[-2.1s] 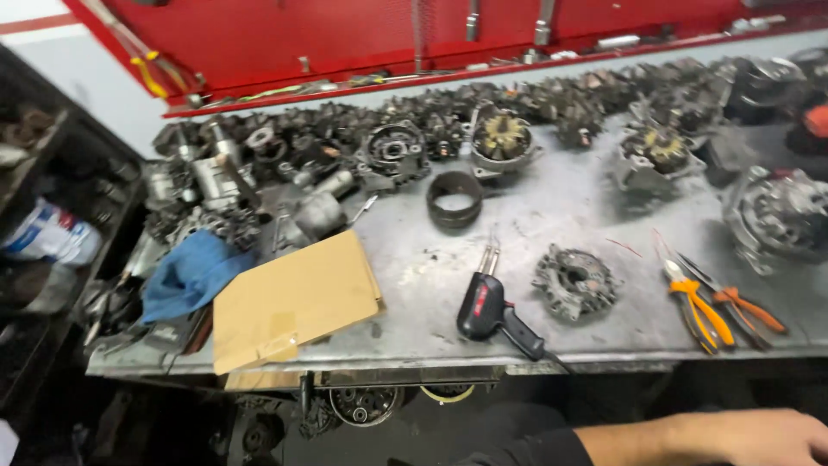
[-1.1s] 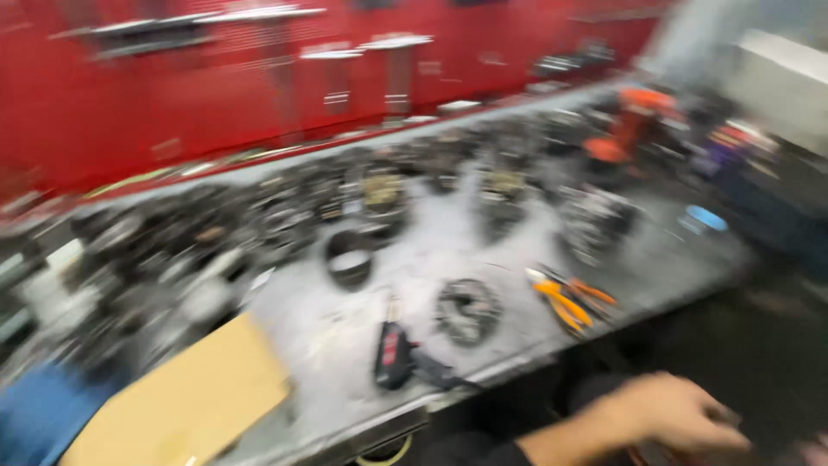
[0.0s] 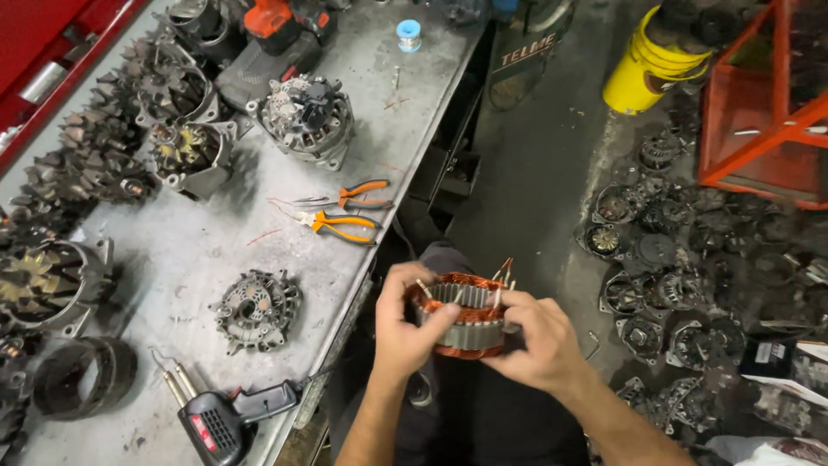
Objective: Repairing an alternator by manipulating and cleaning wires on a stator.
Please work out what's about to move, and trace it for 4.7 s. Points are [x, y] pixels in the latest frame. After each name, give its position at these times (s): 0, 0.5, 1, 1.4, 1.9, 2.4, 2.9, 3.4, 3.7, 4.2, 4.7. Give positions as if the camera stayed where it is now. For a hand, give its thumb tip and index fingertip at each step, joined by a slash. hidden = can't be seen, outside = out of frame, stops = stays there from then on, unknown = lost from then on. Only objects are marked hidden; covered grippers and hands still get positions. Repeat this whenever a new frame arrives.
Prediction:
copper-wound alternator stator: [466, 317] [477, 317] [472, 318] [470, 322] [473, 311] [450, 297] [440, 304] [444, 296] [455, 296] stops
left hand: [453, 310]/[429, 284] [461, 310]/[467, 288] [455, 299]/[463, 289] [449, 321]/[461, 307] [456, 303]/[464, 289] [421, 278]/[426, 262] [413, 297]/[412, 260] [407, 280]/[409, 256] [422, 262]/[426, 265] [417, 268]/[422, 260] [418, 261]/[424, 264]
right hand: [479, 346]/[505, 317] [485, 349]/[508, 320] [477, 339]/[508, 330] [496, 352]/[512, 331] [484, 334]/[512, 321] [446, 317]/[482, 309] [454, 329]/[474, 304] [452, 323]/[474, 299] [457, 322]/[489, 297] [508, 271]/[490, 260] [448, 337]/[455, 281]

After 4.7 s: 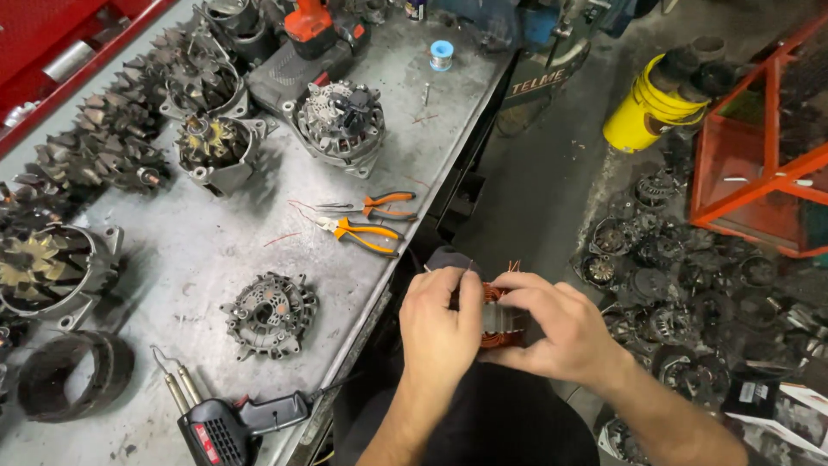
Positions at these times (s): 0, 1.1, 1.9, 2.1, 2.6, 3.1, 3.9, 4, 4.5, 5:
copper-wound alternator stator: [499, 318] [506, 319] [518, 316] [521, 314] [518, 318] [524, 316] [527, 316] stops
left hand: [474, 279]/[475, 282] [482, 274]/[490, 288] [493, 274]/[499, 283] [491, 274]/[497, 282] [494, 273]/[498, 282] [494, 269]/[498, 277] [500, 274]/[502, 283] stops
right hand: [489, 357]/[503, 301] [509, 268]/[526, 272] [531, 260]/[567, 270] [528, 262]/[563, 268] [524, 264]/[560, 268] [526, 261]/[563, 267] [530, 264]/[569, 269] [527, 266]/[568, 271] [534, 257]/[570, 266] [541, 249]/[573, 262]

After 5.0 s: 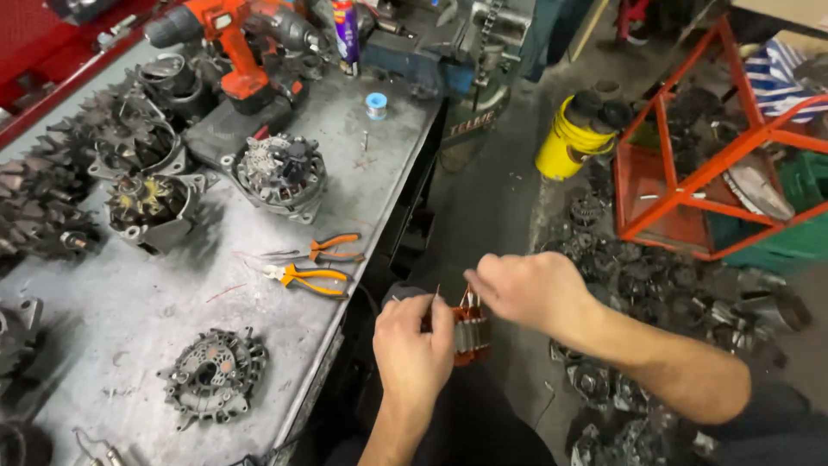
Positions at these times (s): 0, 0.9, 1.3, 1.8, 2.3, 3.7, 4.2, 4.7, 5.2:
copper-wound alternator stator: [470, 335] [471, 341] [467, 342] [467, 334] [441, 319] [438, 308] [447, 312] [436, 313] [432, 323]
small dark scraper blade: hidden hidden hidden hidden [491, 299] [472, 290] [479, 294] [487, 300] [487, 300]
left hand: [441, 306]/[441, 312] [444, 310]/[444, 316] [445, 305]/[442, 311] [439, 306]/[439, 311] [427, 288]/[423, 303] [425, 281]/[424, 261] [434, 288]/[426, 272] [452, 298]/[393, 257] [440, 302]/[376, 251]
right hand: [476, 277]/[505, 286] [476, 281]/[501, 289] [472, 287]/[499, 297] [471, 281]/[497, 288] [469, 334]/[482, 293] [445, 336]/[474, 315] [454, 342]/[477, 318] [464, 353]/[470, 317] [460, 350]/[469, 315]

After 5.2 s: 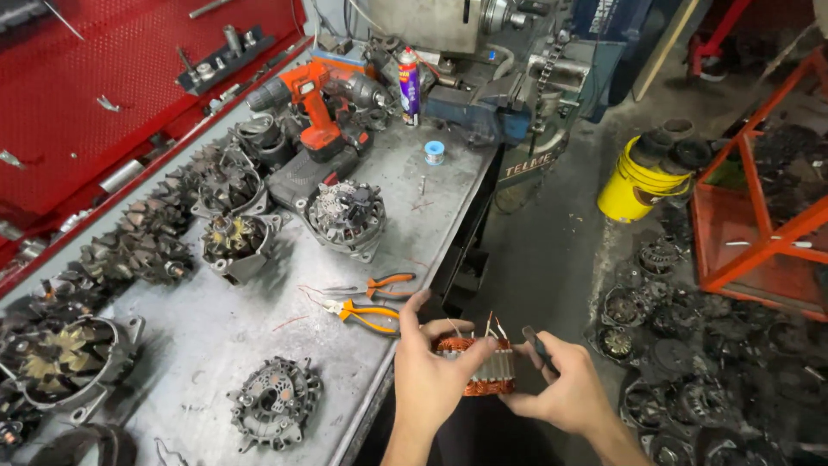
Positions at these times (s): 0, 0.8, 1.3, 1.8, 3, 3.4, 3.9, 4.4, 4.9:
copper-wound alternator stator: [479, 366] [480, 372] [483, 376] [486, 378] [489, 388] [486, 384] [480, 367] [449, 361] [455, 393]
small dark scraper blade: [537, 346] [526, 349] [516, 335] hidden [535, 330] [583, 358] outside outside [507, 349]
left hand: [487, 346]/[424, 293] [489, 344]/[482, 341] [496, 348]/[486, 344] [487, 346]/[484, 345] [497, 359]/[489, 354] [493, 357]/[483, 353] [480, 337]/[467, 325] [465, 343]/[459, 337] [459, 367]/[457, 372]
right hand: [509, 397]/[518, 361] [503, 404]/[532, 366] [513, 333]/[539, 348] [524, 323]/[550, 332] [524, 329]/[540, 347] [557, 358]/[582, 382] outside outside [510, 360]/[499, 349]

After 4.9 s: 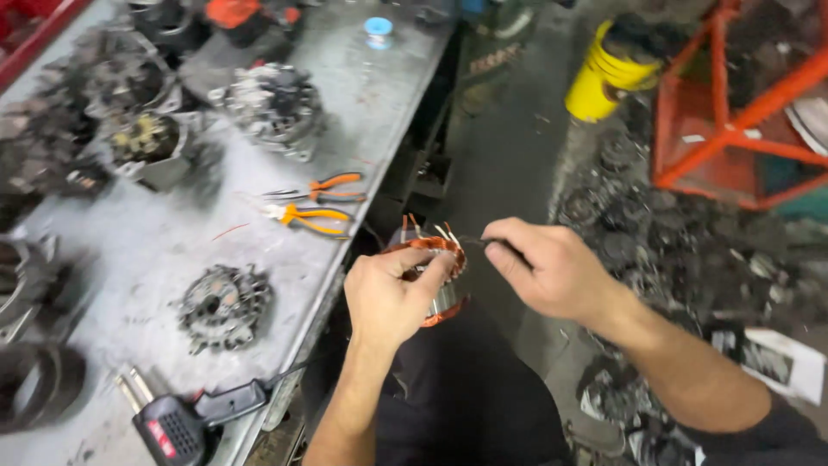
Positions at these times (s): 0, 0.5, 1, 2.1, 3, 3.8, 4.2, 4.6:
small dark scraper blade: [494, 242] [472, 250] hidden hidden hidden hidden hidden hidden
right hand: [496, 252]/[485, 242] [473, 251]/[484, 248] [477, 232]/[512, 234] [466, 237]/[503, 236] [481, 236]/[519, 240] [476, 237]/[514, 238] [477, 248]/[515, 253] [489, 225]/[531, 227]

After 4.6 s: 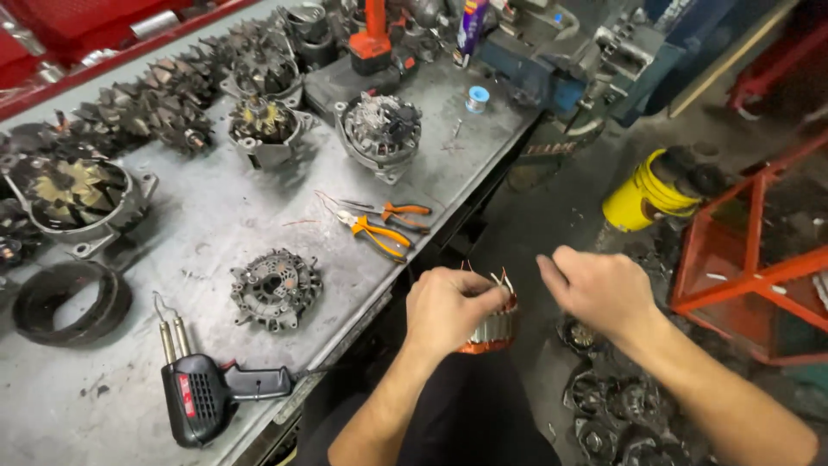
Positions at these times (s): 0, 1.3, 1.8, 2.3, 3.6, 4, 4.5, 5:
copper-wound alternator stator: [490, 324] [456, 284] [456, 278] [456, 279] [463, 280] stops
small dark scraper blade: hidden [520, 289] [513, 282] [503, 272] hidden hidden hidden hidden
left hand: [503, 297]/[494, 297] [485, 282]/[476, 293] [486, 280]/[477, 278] [489, 279]/[486, 281] [500, 285]/[494, 296] stops
right hand: [533, 278]/[572, 290] [528, 299]/[516, 291] [515, 284]/[512, 282] [513, 277]/[509, 270] [514, 282]/[534, 291] [519, 284]/[533, 285] [518, 282]/[536, 288] [521, 282]/[541, 288]

